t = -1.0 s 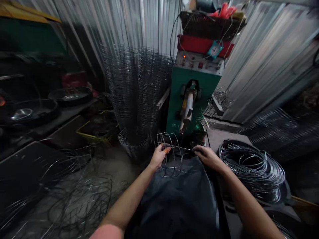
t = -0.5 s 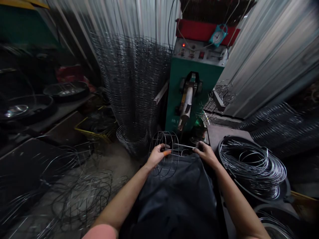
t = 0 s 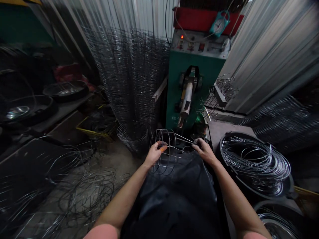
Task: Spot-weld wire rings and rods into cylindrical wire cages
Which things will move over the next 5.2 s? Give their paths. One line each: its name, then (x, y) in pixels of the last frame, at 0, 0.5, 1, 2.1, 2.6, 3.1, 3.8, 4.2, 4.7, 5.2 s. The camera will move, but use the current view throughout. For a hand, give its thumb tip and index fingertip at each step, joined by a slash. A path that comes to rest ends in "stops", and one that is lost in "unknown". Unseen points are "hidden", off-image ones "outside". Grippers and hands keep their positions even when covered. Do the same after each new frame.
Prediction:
small cylindrical wire cage: (164, 151) (167, 145) (169, 141) (170, 138) (171, 139) (171, 138) (171, 136) (171, 136) stops
thin metal rod: (182, 141) (183, 141) (190, 133) (188, 129) (190, 129) (191, 129) (192, 127) (189, 125) (190, 124) (190, 122)
thin metal rod: (184, 138) (187, 138) (192, 128) (191, 125) (198, 124) (210, 132) (192, 136) (187, 132) (187, 131) (187, 128)
left hand: (167, 146)/(167, 145) (169, 140)/(168, 138) (171, 134)/(170, 134) (173, 129)/(171, 130) (173, 129)/(171, 130) (174, 129)/(171, 130) (173, 128)/(171, 129) (173, 127)/(171, 129) (174, 126)/(171, 127) (174, 123)/(172, 125)
right hand: (193, 145)/(195, 145) (194, 142)/(193, 143) (197, 134)/(196, 136) (193, 129)/(193, 131) (200, 131)/(198, 133) (212, 139)/(211, 137) (198, 138)/(196, 137) (190, 132)/(189, 132) (190, 131)/(189, 131) (189, 128)/(188, 129)

